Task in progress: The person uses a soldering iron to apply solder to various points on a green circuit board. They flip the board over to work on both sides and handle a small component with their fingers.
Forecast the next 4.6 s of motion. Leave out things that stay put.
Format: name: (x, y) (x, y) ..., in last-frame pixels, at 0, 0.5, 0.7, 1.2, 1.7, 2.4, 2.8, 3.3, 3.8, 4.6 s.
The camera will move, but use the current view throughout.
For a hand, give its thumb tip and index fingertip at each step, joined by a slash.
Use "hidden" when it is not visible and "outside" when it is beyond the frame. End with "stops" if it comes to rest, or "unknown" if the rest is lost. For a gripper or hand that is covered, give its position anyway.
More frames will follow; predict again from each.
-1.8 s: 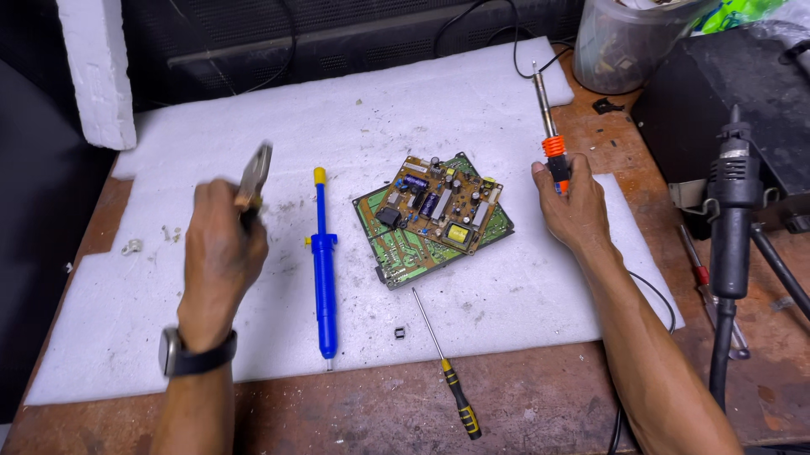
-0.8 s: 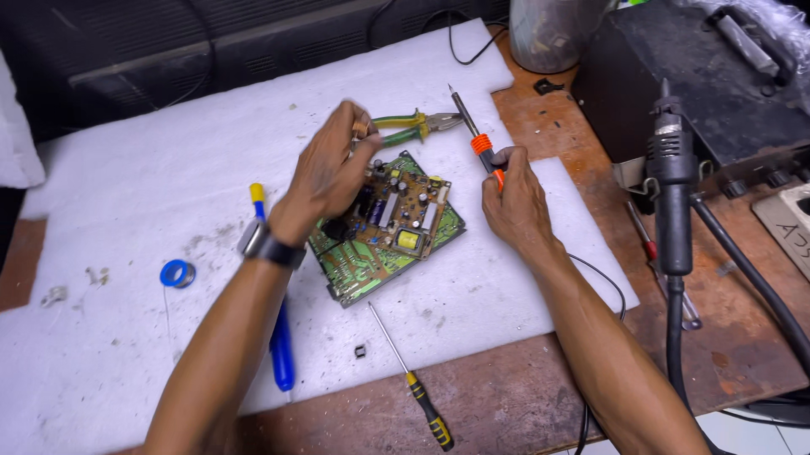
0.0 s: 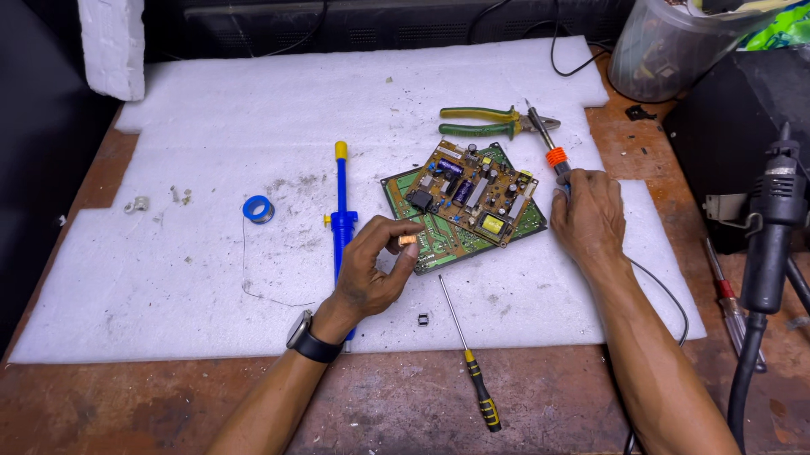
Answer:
small copper wire coil: (408, 240) (430, 244) (431, 251) (438, 252) (435, 255) stops
left hand: (415, 244)/(420, 226) (432, 252)/(430, 226) (431, 258)/(434, 233) (432, 258)/(437, 242) (435, 263)/(438, 241) (433, 265)/(434, 244) (433, 266)/(436, 249) (426, 269)/(431, 249) (429, 273)/(423, 246) (432, 269)/(433, 248)
right hand: (564, 196)/(565, 186) (453, 264)/(450, 239) (433, 267)/(432, 244) (448, 257)/(453, 247) (446, 262)/(452, 257) (439, 275)/(455, 254) (447, 273)/(451, 254) (455, 262)/(453, 249) (454, 260)/(454, 253) (447, 257)/(445, 252)

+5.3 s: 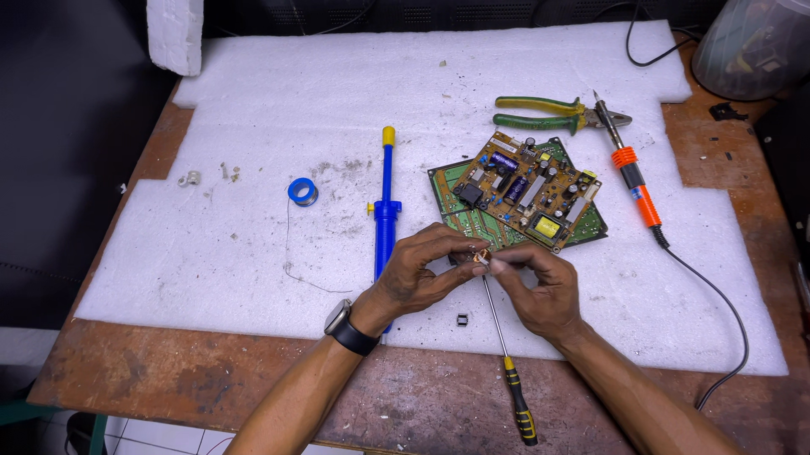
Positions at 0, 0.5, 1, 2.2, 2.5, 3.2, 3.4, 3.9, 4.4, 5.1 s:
small copper wire coil: (481, 255) (481, 258) (484, 261) (470, 239) (474, 242) (475, 243) (473, 241) (480, 252) (484, 257) (477, 263)
left hand: (483, 266)/(486, 244) (486, 266)/(487, 247) (480, 265)/(494, 248) (472, 252)/(472, 228) (474, 256)/(474, 230) (475, 256)/(476, 230) (473, 257)/(474, 230) (481, 264)/(479, 243) (487, 271)/(483, 247) (480, 268)/(483, 254)
right hand: (493, 265)/(493, 255) (499, 253)/(497, 251) (484, 273)/(492, 266) (501, 257)/(501, 253) (495, 256)/(494, 253) (503, 253)/(502, 244) (502, 252)/(496, 246) (491, 261)/(486, 252) (504, 256)/(495, 253) (484, 283)/(481, 284)

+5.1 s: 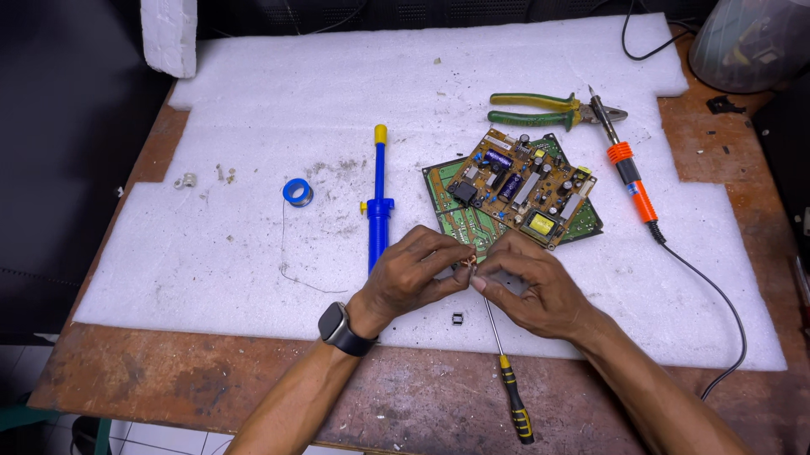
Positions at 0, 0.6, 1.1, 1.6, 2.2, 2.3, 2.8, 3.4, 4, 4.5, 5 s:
small copper wire coil: (470, 260) (461, 241) (462, 238) (468, 243) (468, 244) (467, 243) (472, 247) (466, 257) (468, 260) (470, 250) (470, 243)
left hand: (472, 265)/(474, 251) (461, 252)/(466, 229) (461, 250)/(461, 226) (468, 256)/(469, 232) (468, 256)/(468, 231) (468, 258)/(466, 233) (468, 261)/(466, 238) (466, 265)/(475, 244) (467, 272)/(474, 249) (468, 265)/(458, 195) (463, 251)/(443, 180)
right hand: (477, 281)/(474, 282) (495, 262)/(509, 265) (488, 249)/(482, 241) (494, 250)/(491, 248) (495, 254)/(503, 230) (484, 265)/(500, 238) (484, 255)/(486, 248) (483, 265)/(483, 266) (476, 264)/(477, 264) (476, 257)/(478, 254) (476, 260)/(482, 243)

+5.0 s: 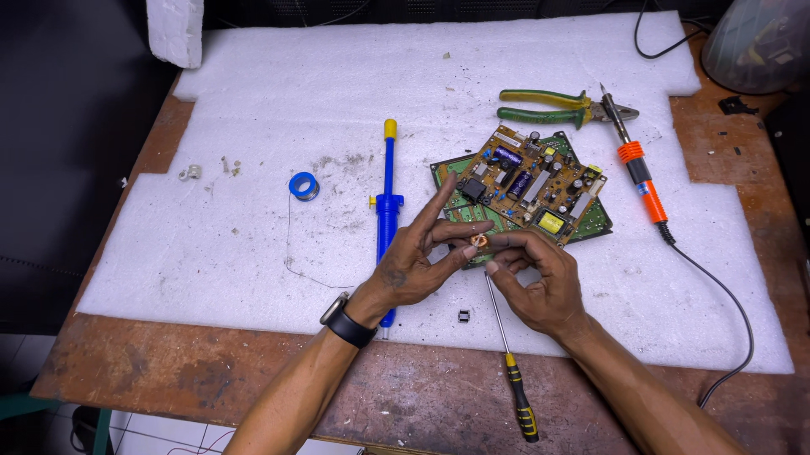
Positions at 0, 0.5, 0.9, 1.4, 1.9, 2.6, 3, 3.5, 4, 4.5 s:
small copper wire coil: (480, 241) (484, 249) (486, 249) (484, 247) (469, 236) (451, 211) (436, 197) (425, 192) (436, 202) (461, 236)
left hand: (472, 249)/(455, 177) (475, 257)/(457, 182) (485, 260)/(463, 180) (481, 261)/(464, 184) (468, 250)/(453, 180) (449, 219)/(432, 172) (433, 205)/(416, 168) (422, 198)/(404, 173) (440, 215)/(426, 176) (461, 253)/(462, 224)
right hand: (485, 259)/(491, 241) (495, 249)/(490, 246) (503, 250)/(502, 246) (495, 257)/(496, 255) (490, 265)/(498, 279) (491, 265)/(496, 271) (481, 271)/(478, 248) (481, 274)/(465, 287) (500, 266)/(498, 250) (474, 270)/(476, 257)

